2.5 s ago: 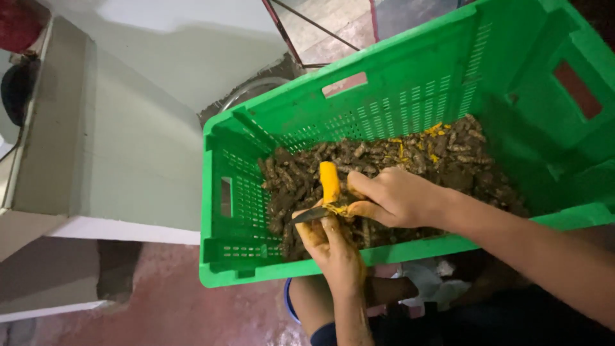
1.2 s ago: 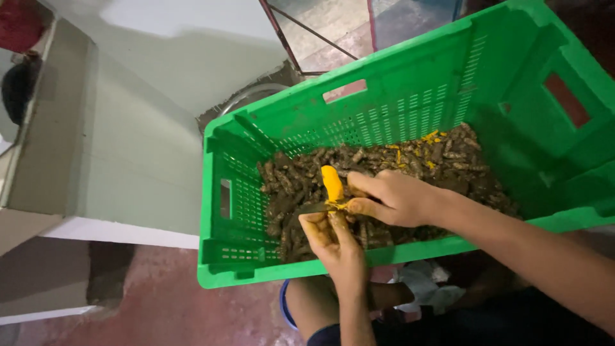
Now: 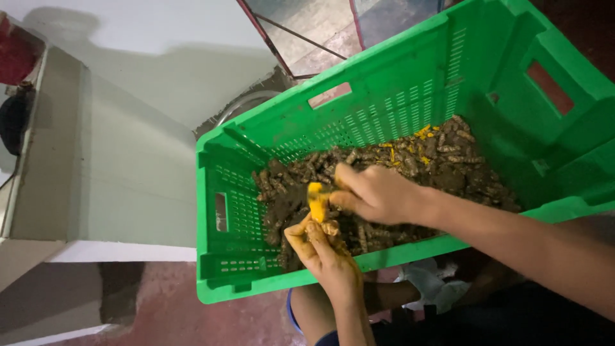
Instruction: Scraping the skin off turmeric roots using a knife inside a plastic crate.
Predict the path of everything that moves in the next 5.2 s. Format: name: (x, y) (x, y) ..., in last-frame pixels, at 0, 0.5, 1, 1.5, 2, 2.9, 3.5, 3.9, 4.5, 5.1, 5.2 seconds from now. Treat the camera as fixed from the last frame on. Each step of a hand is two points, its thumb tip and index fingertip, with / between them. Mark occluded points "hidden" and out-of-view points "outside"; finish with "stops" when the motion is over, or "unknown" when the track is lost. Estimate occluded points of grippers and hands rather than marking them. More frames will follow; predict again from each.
small paring knife: (319, 196) (328, 193) (305, 222) (308, 226) (307, 194) (332, 129) (317, 104) (311, 130) (311, 152) (304, 155) (305, 167)
partly peeled turmeric root: (317, 206) (317, 206) (317, 200) (321, 203) (322, 204) (314, 198) (305, 132) (319, 138) (313, 139) (323, 140) (319, 142)
left hand: (307, 226)/(313, 229) (306, 226)/(312, 238) (305, 217)/(307, 211) (307, 231)/(310, 212) (307, 229)/(291, 221) (306, 208)/(315, 208) (292, 121)/(308, 112) (285, 125)/(323, 109) (282, 128)/(313, 121) (296, 123)/(323, 120) (291, 122)/(315, 120)
right hand: (334, 201)/(345, 191) (331, 198)/(340, 175) (330, 221)/(341, 213) (330, 223)/(336, 214) (333, 200)/(344, 187) (341, 157)/(357, 146) (336, 119)/(328, 103) (330, 145)/(336, 146) (333, 166)/(336, 167) (324, 166)/(327, 164) (324, 173)/(318, 166)

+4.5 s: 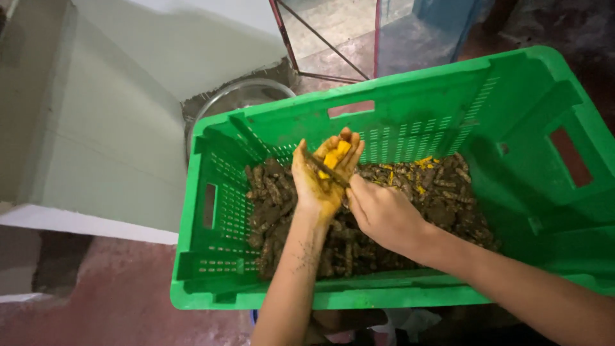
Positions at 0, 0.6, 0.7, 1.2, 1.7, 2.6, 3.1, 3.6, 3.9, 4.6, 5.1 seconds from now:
small paring knife: (330, 172) (324, 175) (321, 187) (337, 148) (332, 182) (322, 181) (343, 145) (339, 150) (324, 165) (333, 159) (348, 140)
partly peeled turmeric root: (333, 159) (342, 160) (338, 161) (339, 158) (327, 157) (324, 158) (329, 154) (342, 160) (330, 167) (323, 153) (355, 154)
left hand: (302, 139)/(338, 140) (317, 136)/(347, 140) (313, 134)/(339, 139) (336, 142)/(342, 123) (323, 149)/(323, 128) (321, 155)/(315, 136) (326, 136)/(323, 135) (340, 142)/(351, 130) (323, 150)/(338, 144) (297, 134)/(328, 150) (350, 145)/(360, 133)
right hand: (351, 192)/(352, 193) (343, 191)/(345, 189) (341, 198)/(335, 189) (355, 167)/(363, 173) (343, 192)/(345, 182) (342, 192)/(338, 184) (363, 166)/(377, 177) (357, 163)/(371, 170) (343, 181)/(351, 178) (357, 174)/(365, 181) (368, 157)/(379, 166)

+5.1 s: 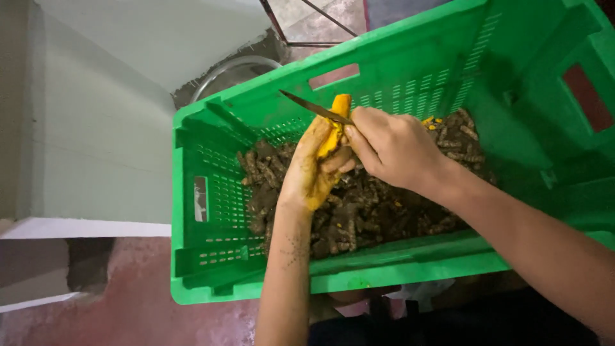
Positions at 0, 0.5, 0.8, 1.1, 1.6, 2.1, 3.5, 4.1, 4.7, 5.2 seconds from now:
small paring knife: (325, 112) (328, 100) (324, 110) (309, 137) (312, 137) (309, 148) (304, 156) (297, 155) (315, 121) (305, 154)
partly peeled turmeric root: (335, 127) (333, 139) (331, 138) (318, 136) (319, 135) (298, 136) (308, 128) (300, 129) (312, 136) (305, 135)
left hand: (328, 118)/(339, 102) (321, 115)/(346, 97) (304, 121)/(334, 98) (289, 128)/(318, 103) (279, 130)/(319, 108) (278, 134)/(289, 107) (284, 124)/(298, 99) (259, 122)/(287, 89) (300, 108)/(309, 87) (289, 119)/(302, 110)
right hand: (348, 129)/(363, 137) (357, 125)/(364, 124) (352, 133)/(360, 138) (334, 150)/(342, 151) (336, 150)/(336, 151) (338, 168)/(326, 154) (330, 169)/(319, 155) (328, 173)/(324, 167) (343, 143)/(345, 143) (327, 165)/(323, 159)

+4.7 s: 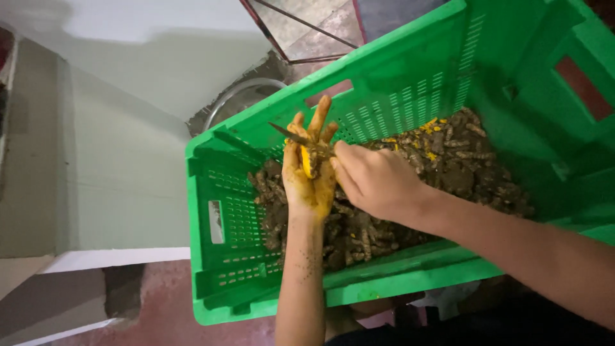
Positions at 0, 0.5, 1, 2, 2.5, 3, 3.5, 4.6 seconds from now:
small paring knife: (307, 143) (303, 174) (301, 161) (303, 187) (300, 155) (302, 175) (303, 191) (300, 194)
partly peeled turmeric root: (307, 157) (303, 156) (305, 159) (292, 163) (304, 163) (304, 163) (299, 163) (296, 169)
left hand: (293, 132)/(300, 112) (286, 143)/(298, 133) (290, 147)/(298, 137) (271, 147)/(278, 138) (292, 140)/(298, 141) (292, 150)/(303, 143) (282, 147)/(292, 137) (289, 147)/(299, 145)
right hand: (336, 162)/(339, 160) (324, 183)/(320, 177) (326, 177)/(328, 170) (322, 190)/(325, 186) (327, 169)/(334, 164) (324, 181)/(327, 173) (327, 191)/(327, 188) (323, 191)/(325, 179)

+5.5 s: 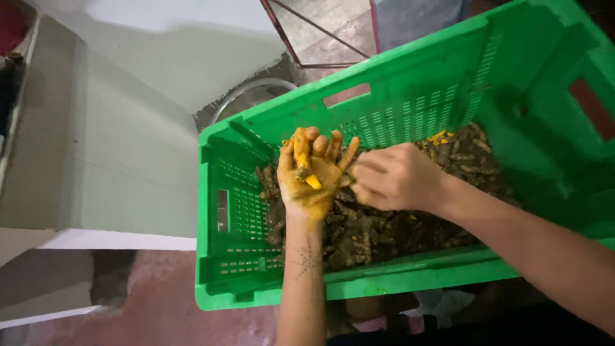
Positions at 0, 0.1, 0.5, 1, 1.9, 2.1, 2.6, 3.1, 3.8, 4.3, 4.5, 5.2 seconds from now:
small paring knife: (344, 174) (352, 157) (327, 164) (337, 139) (330, 143) (323, 154) (341, 127) (331, 146) (330, 153) (350, 163) (334, 153) (354, 173)
partly peeled turmeric root: (304, 161) (308, 157) (324, 159) (334, 156) (326, 163) (325, 157) (333, 141) (331, 145) (333, 145) (338, 149) (336, 146) (346, 154)
left hand: (291, 139)/(310, 134) (294, 136)/(319, 121) (313, 132)/(333, 126) (316, 133)/(329, 127) (294, 147)/(317, 124) (298, 144)/(328, 122) (333, 131)/(324, 112) (326, 136)/(335, 111) (327, 143)/(332, 111) (332, 148)/(341, 114) (329, 145)/(335, 113) (338, 148)/(349, 118)
right hand: (351, 188)/(363, 180) (357, 166)/(370, 166) (346, 171)/(338, 158) (361, 153)/(373, 158) (352, 174)/(357, 172) (346, 177)/(346, 175) (369, 148)/(364, 140) (357, 158)/(360, 149) (354, 163)/(352, 148) (361, 166)/(368, 163) (358, 161)/(357, 149) (369, 170)/(381, 165)

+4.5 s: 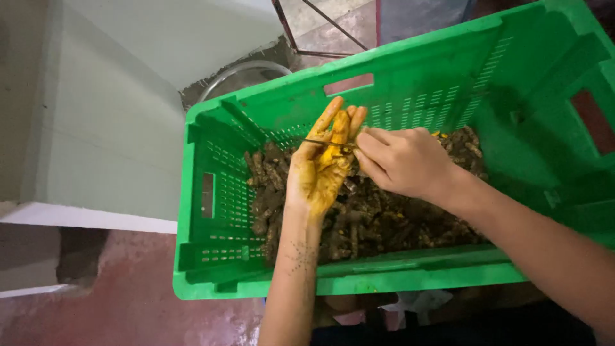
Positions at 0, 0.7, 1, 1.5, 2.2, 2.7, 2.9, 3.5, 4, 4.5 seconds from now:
small paring knife: (335, 144) (355, 168) (330, 160) (337, 136) (328, 154) (331, 155) (328, 157) (315, 160) (314, 164) (335, 123)
partly peeled turmeric root: (338, 137) (347, 147) (341, 146) (319, 148) (313, 152) (312, 153) (310, 151) (309, 146) stops
left hand: (332, 135)/(340, 102) (341, 140)/(354, 108) (336, 134)/(342, 106) (314, 123)/(324, 109) (289, 136)/(299, 131) (289, 139)/(295, 135) (278, 137)/(290, 131) (276, 130)/(296, 125) (273, 123)/(295, 119) (270, 125)/(295, 126)
right hand: (360, 154)/(359, 142) (372, 165)/(384, 161) (353, 160)/(361, 155) (360, 153)/(369, 155) (346, 166)/(343, 159) (346, 168)/(344, 160) (343, 168)/(344, 158) (344, 174)/(340, 162) (343, 176)/(347, 169) (349, 153)/(357, 158)

